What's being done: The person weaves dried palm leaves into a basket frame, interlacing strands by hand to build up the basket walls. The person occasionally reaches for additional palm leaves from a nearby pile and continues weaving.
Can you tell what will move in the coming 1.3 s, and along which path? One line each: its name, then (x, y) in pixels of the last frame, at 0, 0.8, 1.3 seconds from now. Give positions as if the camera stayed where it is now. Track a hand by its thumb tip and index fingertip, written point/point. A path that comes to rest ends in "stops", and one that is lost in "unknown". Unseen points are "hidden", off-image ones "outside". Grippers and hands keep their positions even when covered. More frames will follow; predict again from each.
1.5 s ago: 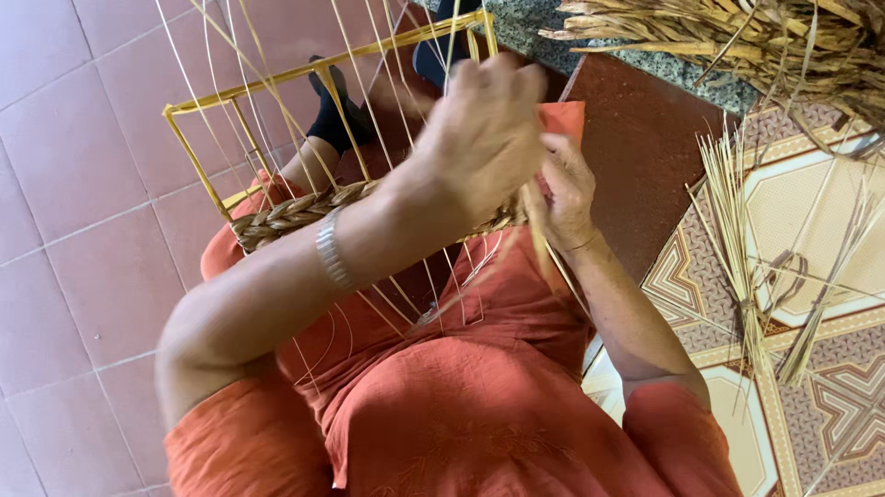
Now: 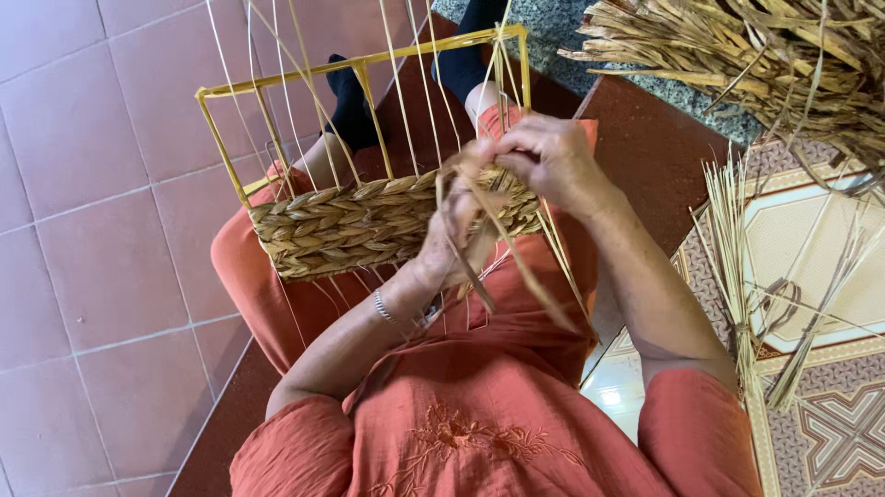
dried palm leaf weaving strands: (491, 214) (490, 212) (398, 186)
left hand: (500, 211)/(494, 175) (459, 211)/(471, 183) (473, 153)/(469, 128)
right hand: (494, 159)/(498, 154) (511, 142)/(517, 118) (498, 169)/(494, 154)

